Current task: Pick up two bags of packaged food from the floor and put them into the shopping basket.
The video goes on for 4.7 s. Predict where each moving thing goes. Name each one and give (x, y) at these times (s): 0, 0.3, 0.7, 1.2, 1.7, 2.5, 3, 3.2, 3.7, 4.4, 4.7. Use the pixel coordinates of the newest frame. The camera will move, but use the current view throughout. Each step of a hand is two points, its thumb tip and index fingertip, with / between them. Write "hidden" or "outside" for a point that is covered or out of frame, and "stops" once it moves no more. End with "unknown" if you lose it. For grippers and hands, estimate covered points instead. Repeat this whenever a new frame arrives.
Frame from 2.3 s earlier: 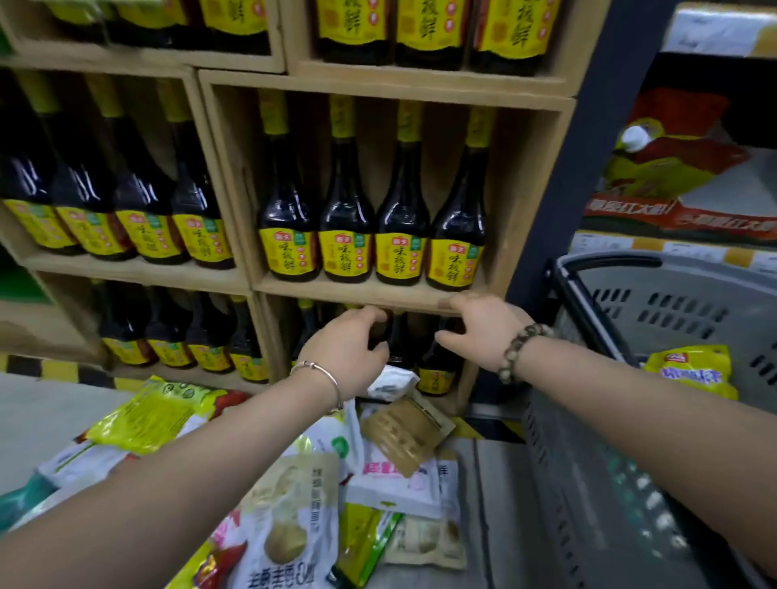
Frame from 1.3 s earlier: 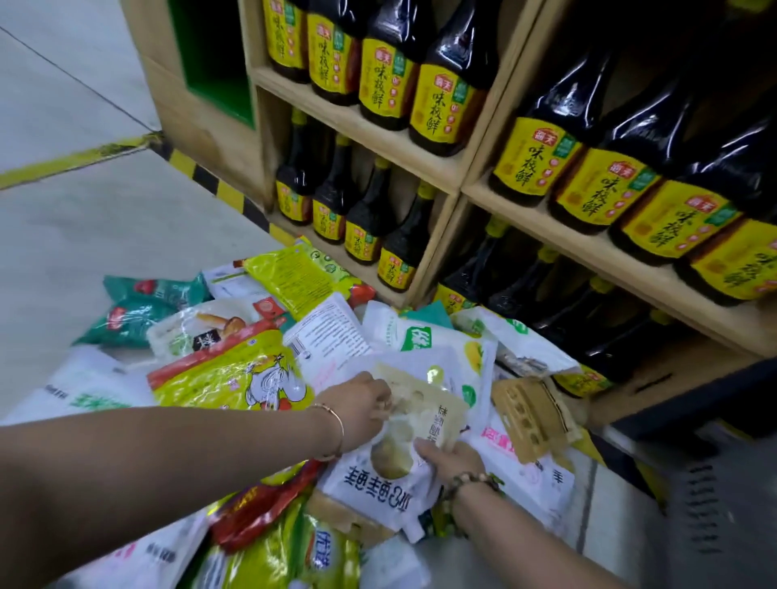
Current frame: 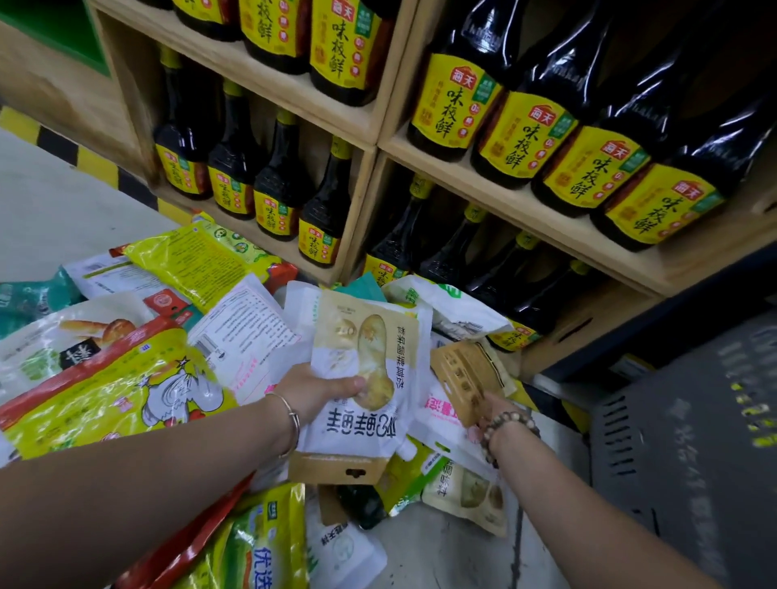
white and gold seasoning pouch: (361, 383) (366, 382) (389, 382) (415, 425) outside outside outside outside outside hidden hidden
tan brown seasoning pouch: hidden (468, 383) (483, 400) (548, 454) outside outside outside outside outside outside outside
left hand: (364, 382)/(356, 374) (367, 378)/(363, 375) (389, 390)/(383, 400) (388, 427)/(408, 420) outside outside outside outside outside outside unknown

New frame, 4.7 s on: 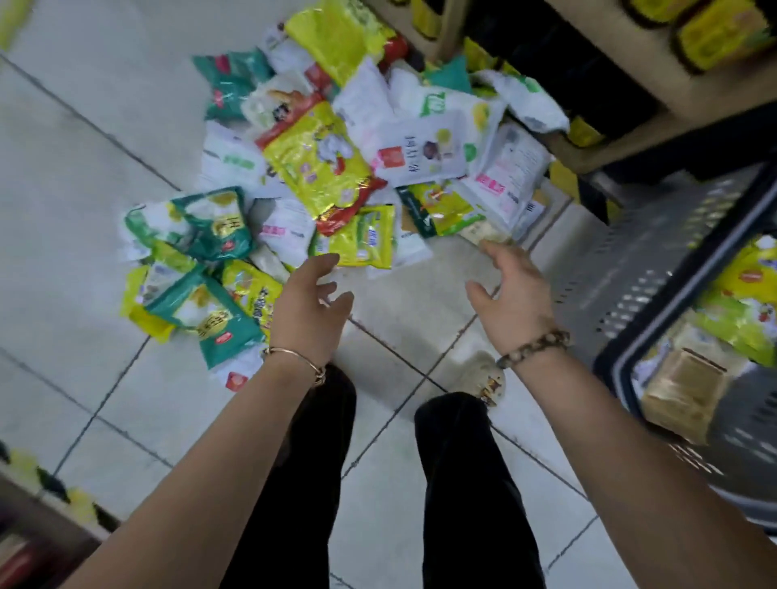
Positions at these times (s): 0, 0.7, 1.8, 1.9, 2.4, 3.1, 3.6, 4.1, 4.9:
teal corn starch bag: (206, 316) (206, 316) (209, 321) (209, 322) (191, 341) (241, 322) (467, 340) (712, 348) (660, 345)
yellow and green chicken bouillon pouch: (253, 291) (253, 291) (253, 297) (253, 299) (258, 310) (359, 305) (658, 364) outside (726, 391)
left hand: (344, 292)/(337, 256) (218, 329)/(208, 318) (201, 314)/(198, 329) (198, 319)/(197, 331) (163, 337)/(165, 348) (229, 335)/(217, 319) (456, 344)/(455, 320) (711, 340)/(715, 323) (657, 335)/(648, 319)
right hand: (469, 277)/(477, 238) (283, 284)/(293, 267) (246, 284)/(263, 274) (245, 286)/(258, 276) (263, 290)/(272, 280) (386, 296)/(383, 290) (692, 358)/(713, 357) outside (748, 394)/(746, 391)

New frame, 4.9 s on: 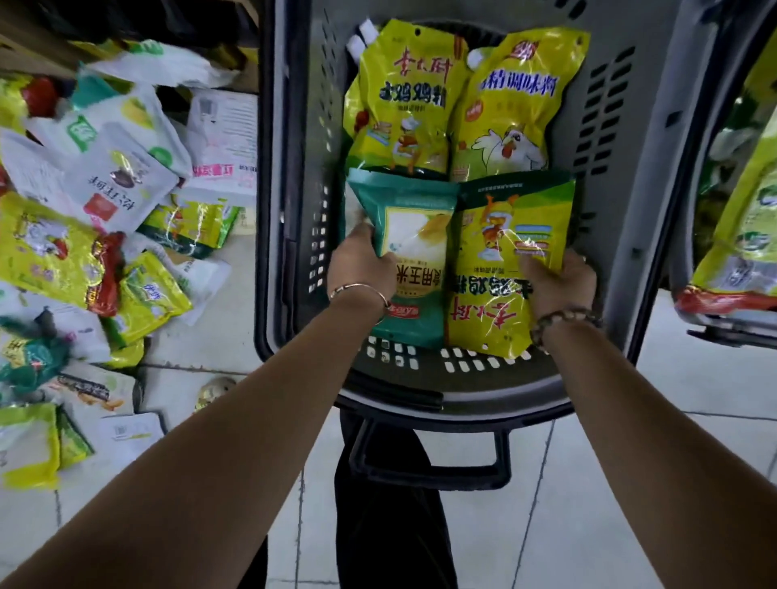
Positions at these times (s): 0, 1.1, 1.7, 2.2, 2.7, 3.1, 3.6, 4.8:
white spouted pouch with red tab and barcode: (131, 437) (131, 437) (131, 437) (131, 437) (131, 437) (131, 437) (136, 449) (61, 457)
cream mushroom seasoning pouch: (87, 391) (87, 391) (87, 391) (87, 391) (87, 391) (87, 391) (87, 391) (104, 374)
left hand: (384, 250)/(374, 236) (413, 310)/(413, 210) (389, 272)/(376, 212) (51, 434)/(15, 398) outside (82, 490)/(62, 482) (143, 451)/(140, 449) (68, 457)/(58, 451)
right hand: (523, 253)/(530, 248) (473, 300)/(499, 215) (449, 275)/(470, 207) (128, 371)/(101, 297) outside (70, 463)/(56, 442) (148, 428)/(155, 418) (104, 381)/(100, 360)

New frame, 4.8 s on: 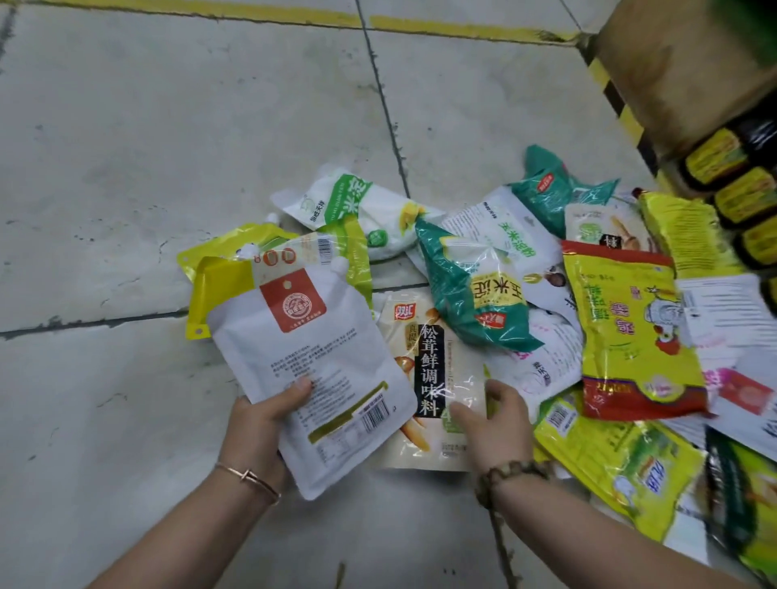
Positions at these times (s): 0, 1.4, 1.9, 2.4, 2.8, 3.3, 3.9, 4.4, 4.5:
white spouted pouch with red tab and barcode: (313, 370) outside hidden hidden hidden outside outside outside outside
cream mushroom seasoning pouch: (427, 379) outside hidden hidden hidden hidden hidden hidden hidden
left hand: (314, 385)/(319, 357) outside unknown
right hand: (443, 399)/(474, 384) outside unknown

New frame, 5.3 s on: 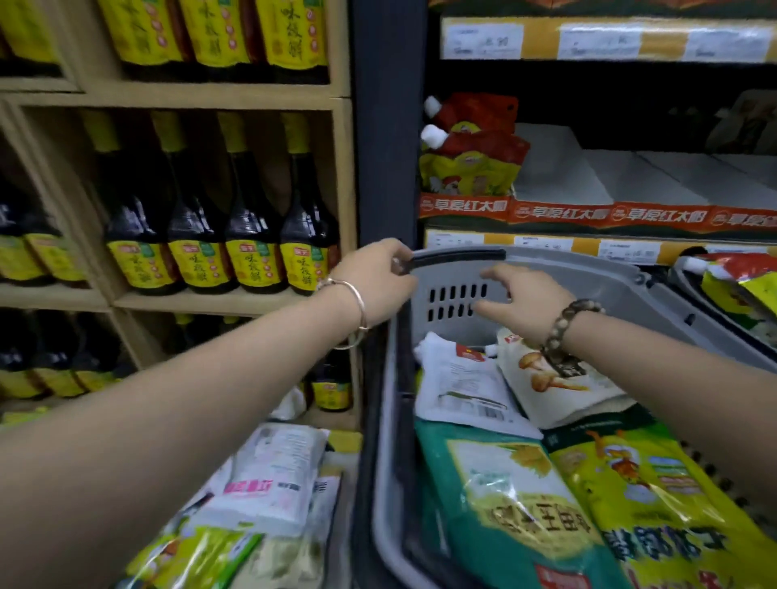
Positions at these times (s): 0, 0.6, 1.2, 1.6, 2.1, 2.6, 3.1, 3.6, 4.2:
white matsutake seasoning pouch with red tab: hidden (117, 506) (117, 506) (95, 500) outside (7, 495) outside (17, 336) (151, 254)
white and green corn starch bag: hidden (256, 432) (256, 432) (264, 451) (244, 469) (245, 471) (224, 386) (258, 286) (392, 214)
left hand: (413, 272)/(411, 254) (116, 406)/(129, 382) (134, 500)/(126, 445) (118, 467)/(107, 457) (4, 493)/outside (23, 480)/(24, 479) (21, 416)/(25, 417) (57, 312)/(69, 315) (195, 244)/(211, 233)
right hand: (469, 297)/(476, 266) (168, 390)/(191, 354) (184, 474)/(213, 438) (172, 443)/(198, 415) (142, 480)/(187, 420) (175, 440)/(195, 438) (170, 361)/(160, 362) (197, 259)/(217, 270) (355, 163)/(351, 171)

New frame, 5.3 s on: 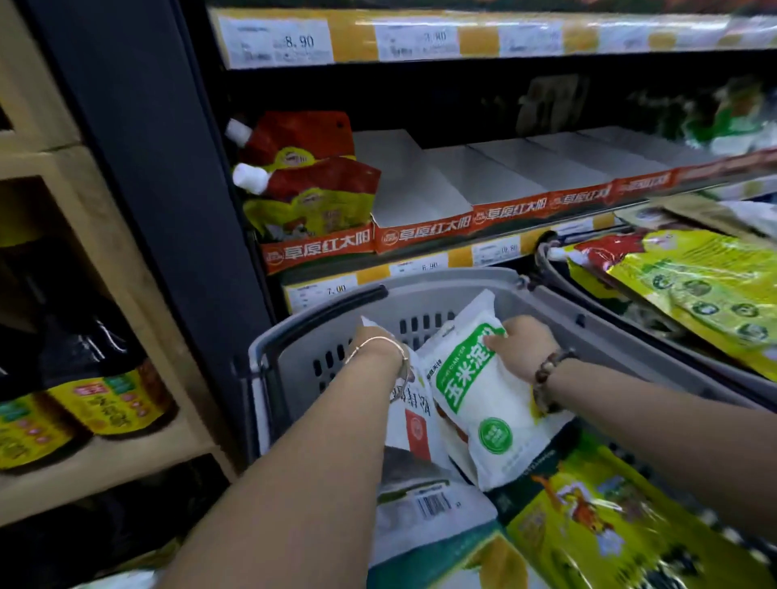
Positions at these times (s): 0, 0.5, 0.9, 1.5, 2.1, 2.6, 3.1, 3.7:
white matsutake seasoning pouch with red tab: (410, 407) (387, 429) (394, 441) (400, 469) (400, 469) hidden hidden hidden
white and green corn starch bag: (488, 389) (480, 397) (475, 410) (494, 417) (494, 417) hidden hidden hidden
left hand: (400, 359)/(368, 342) (420, 415)/(375, 363) (438, 444)/(393, 405) (398, 375)/(394, 382) (44, 517)/(55, 462) outside outside outside
right hand: (484, 335)/(500, 351) (475, 358)/(476, 330) (458, 401)/(458, 359) (439, 365)/(437, 331) (123, 427)/(112, 385) outside outside outside

